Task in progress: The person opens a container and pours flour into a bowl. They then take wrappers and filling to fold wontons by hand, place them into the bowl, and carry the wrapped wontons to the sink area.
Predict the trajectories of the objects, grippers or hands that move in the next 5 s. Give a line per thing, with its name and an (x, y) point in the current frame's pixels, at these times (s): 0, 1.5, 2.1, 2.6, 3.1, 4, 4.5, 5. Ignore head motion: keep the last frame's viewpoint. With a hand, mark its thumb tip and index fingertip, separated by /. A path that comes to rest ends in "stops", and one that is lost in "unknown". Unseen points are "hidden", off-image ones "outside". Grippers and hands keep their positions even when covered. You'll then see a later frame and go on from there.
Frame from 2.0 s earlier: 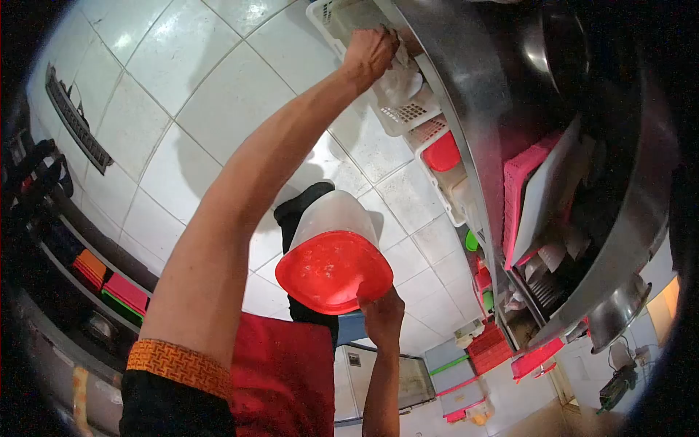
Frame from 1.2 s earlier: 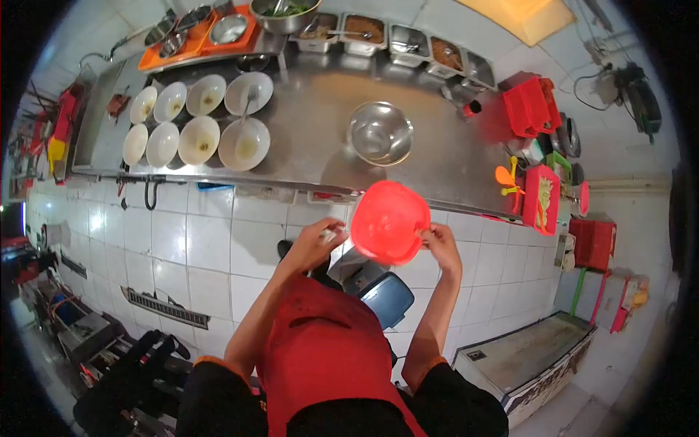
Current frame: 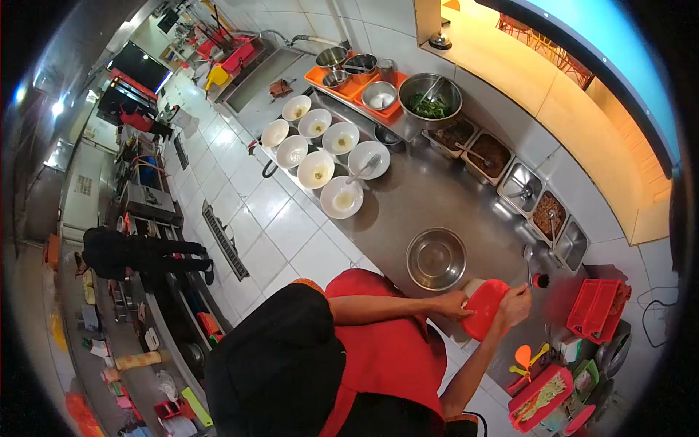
translucent flour container: (472, 293) (497, 283) (496, 298) (494, 297) (510, 265) (504, 244) (496, 247) (504, 249)
red container lid: (487, 309) (492, 308) (535, 322) (522, 311) stops
steel mixing bowl: (436, 259) (436, 259) (436, 259) (433, 257) (456, 272) (473, 262) (467, 263) (464, 261)
small knotted plastic packet: hidden (466, 306) (447, 287) (436, 275) (426, 263) (450, 251) (444, 251) (435, 252)
left hand: (472, 310)/(461, 313) (483, 312)/(472, 315) (463, 295)/(456, 294) (413, 251)/(402, 244) (434, 266)/(433, 268) (459, 256)/(457, 257) (452, 254)/(451, 255) (442, 255)/(443, 254)
right hand: (525, 281)/(520, 291) (540, 281)/(529, 294) (564, 336)/(547, 341) (516, 297)/(513, 302) (521, 281)/(523, 285) (502, 273)/(507, 271) (487, 278)/(494, 273) (504, 267)/(508, 275)

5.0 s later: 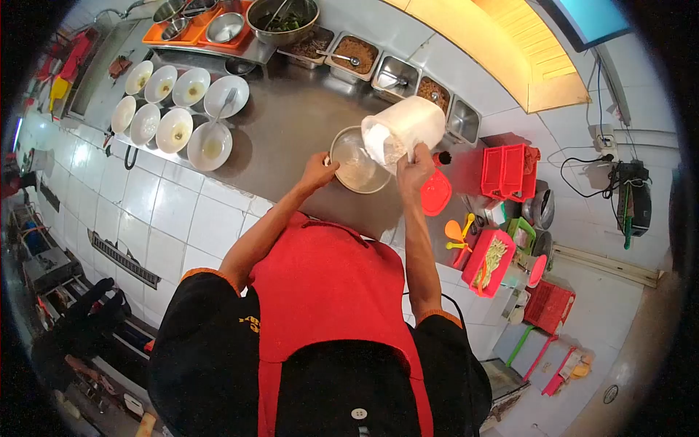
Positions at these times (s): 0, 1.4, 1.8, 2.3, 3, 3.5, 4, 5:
translucent flour container: (404, 131) (407, 150) (399, 155) stops
steel mixing bowl: (360, 160) (308, 144) stops
small knotted plastic packet: (327, 161) (265, 187) (248, 295) (229, 315) (263, 273) (269, 265) (263, 258) (273, 238)
left hand: (336, 161)/(336, 160) (270, 171)/(272, 181) (249, 286)/(246, 291) (231, 307)/(233, 310) (264, 266)/(265, 269) (269, 260)/(271, 261) (264, 252)/(266, 254) (284, 227)/(284, 222)
right hand: (409, 150)/(416, 156) (426, 155)/(429, 157) (421, 188)/(404, 196) (284, 264)/(290, 265) (248, 204)/(246, 196) (285, 182)/(291, 177) (281, 166)/(287, 163) (299, 211)/(297, 205)

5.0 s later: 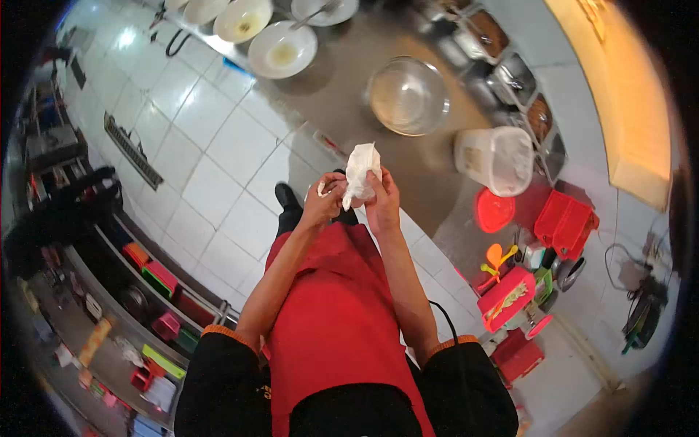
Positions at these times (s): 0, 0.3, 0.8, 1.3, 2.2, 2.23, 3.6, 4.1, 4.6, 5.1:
small knotted plastic packet: (322, 189) (332, 176) (352, 150) (377, 119) (381, 150) (373, 139) (360, 246) (370, 234) (385, 217) (380, 216)
crumpled white wrapper bag: (364, 166) (436, 168) (439, 165) (425, 165) (397, 197) (393, 198) (355, 264) (297, 283) (297, 267) hidden
crumpled clear plastic scrap: (355, 194) (354, 134) (352, 103) (354, 101) (354, 101) (354, 101) (309, 244) (267, 262) (279, 239) hidden
left hand: (343, 182)/(344, 175) (338, 138)/(346, 137) (350, 110)/(346, 99) (397, 127)/(396, 113) (398, 169)/(393, 160) (392, 159)/(387, 147) (354, 257)/(360, 254) (364, 244)/(367, 240) (377, 227)/(377, 223) (374, 229)/(374, 226)
right hand: (374, 171)/(371, 163) (445, 172)/(441, 162) (459, 164)/(447, 153) (440, 165)/(429, 152) (399, 198)/(406, 180) (398, 199)/(403, 183) (351, 268)/(353, 260) (298, 281)/(296, 277) (299, 267)/(297, 263) (323, 280)/(320, 274)

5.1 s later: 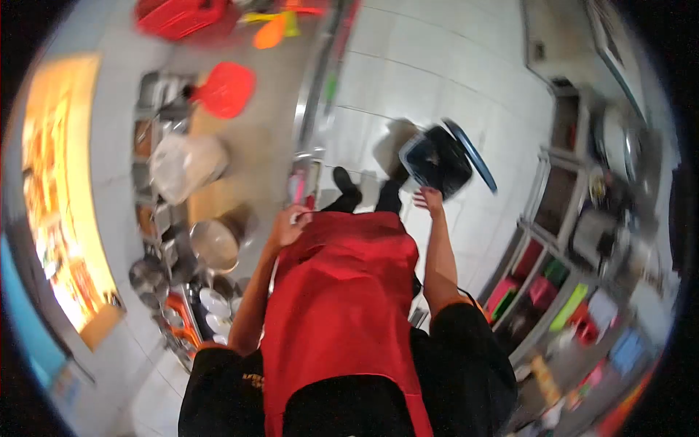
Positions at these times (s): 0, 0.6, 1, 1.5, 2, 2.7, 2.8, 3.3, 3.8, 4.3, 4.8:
translucent flour container: (187, 165) (187, 165) (183, 164) (147, 218) (137, 234) (150, 247) (145, 249) (145, 222) (154, 189) stops
red container lid: (226, 90) (226, 90) (226, 90) (226, 90) (226, 90) (226, 90) (226, 90) (226, 90) (226, 90) (229, 90) (151, 114)
steel mixing bowl: (215, 245) (215, 245) (215, 245) (209, 222) (185, 225) (189, 228) (190, 224) (203, 226) (214, 242) stops
small knotted plastic packet: (295, 217) (251, 248) (243, 269) (227, 252) (199, 254) (200, 256) (203, 253) (221, 256) (235, 269) (236, 290) (185, 248)
left hand: (310, 212)/(309, 211) (252, 238)/(255, 237) (228, 260)/(240, 256) (218, 245)/(218, 244) (190, 247)/(191, 244) (194, 248)/(196, 249) (196, 246)/(197, 245) (214, 248)/(212, 246) (226, 260)/(225, 259) (224, 278)/(230, 282) (176, 233)/(181, 234)
right hand: (420, 183)/(419, 184) (234, 159)/(244, 162) (184, 150)/(186, 142) (152, 206)/(146, 206) (154, 221)/(147, 226) (166, 233)/(160, 239) (157, 234)/(150, 237) (139, 200)/(139, 197) (175, 135)/(189, 131) (224, 91)/(233, 59) (130, 100)/(130, 94)

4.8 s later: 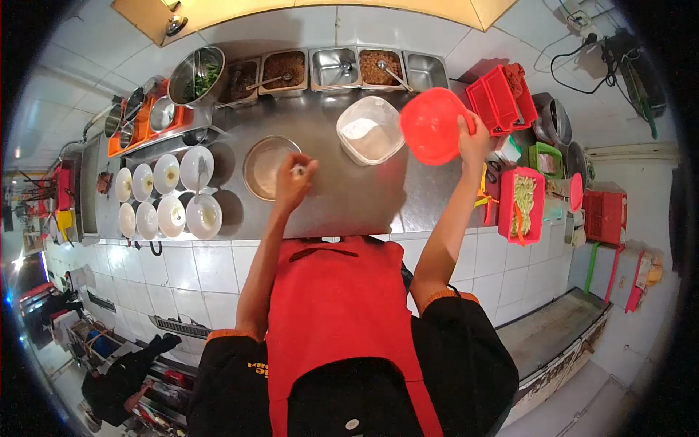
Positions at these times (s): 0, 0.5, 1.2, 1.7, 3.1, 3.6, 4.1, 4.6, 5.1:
translucent flour container: (370, 130) (370, 130) (366, 144) (369, 144) (281, 295) (305, 244) (293, 249) (263, 249) (250, 237)
red container lid: (436, 127) (368, 127) (368, 131) (369, 134) (280, 293) (314, 239) (305, 246) (274, 243) (245, 233)
white perforated storage basket: hidden hidden hidden hidden (244, 238) (244, 238) (256, 240) (256, 258) (257, 258)
small knotted plastic packet: (297, 170) (338, 143) (339, 148) (340, 151) hidden (271, 255) (270, 247) (279, 279) (278, 279)
left hand: (315, 161)/(309, 160) (355, 131)/(341, 117) (355, 136)/(342, 137) (353, 139)/(344, 142) (273, 307)/(271, 305) (268, 250)/(269, 253) (269, 243)/(266, 244) (279, 274)/(276, 272) (278, 273)/(276, 271)
right hand: (460, 114)/(462, 110) (388, 116)/(400, 104) (366, 90)/(368, 69) (377, 103)/(383, 94) (272, 277)/(289, 279) (306, 234)/(317, 231) (296, 236)/(304, 234) (263, 242)/(267, 237) (241, 232)/(250, 231)

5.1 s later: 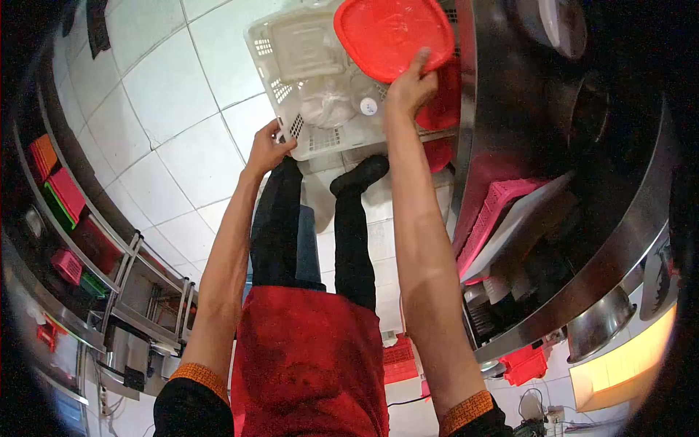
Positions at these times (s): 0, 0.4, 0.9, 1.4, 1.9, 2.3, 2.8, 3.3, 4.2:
translucent flour container: (388, 52) (412, 32) hidden hidden hidden hidden hidden hidden hidden
red container lid: (393, 35) (419, 24) hidden hidden hidden hidden hidden hidden hidden
white perforated storage basket: (333, 82) (373, 61) (456, 60) hidden hidden hidden hidden hidden hidden
small knotted plastic packet: (277, 137) (318, 109) (435, 271) outside outside (580, 436) (604, 422) (601, 423) hidden
left hand: (293, 136)/(292, 120) (333, 111)/(328, 96) (449, 171)/(428, 159) outside outside outside/(583, 428) (606, 416)/(610, 413) unknown
right hand: (429, 47)/(412, 59) (405, 171)/(402, 172) (420, 333)/(418, 320) outside outside (580, 436)/(582, 433) (597, 431)/(599, 426) (604, 420)/(598, 423) unknown

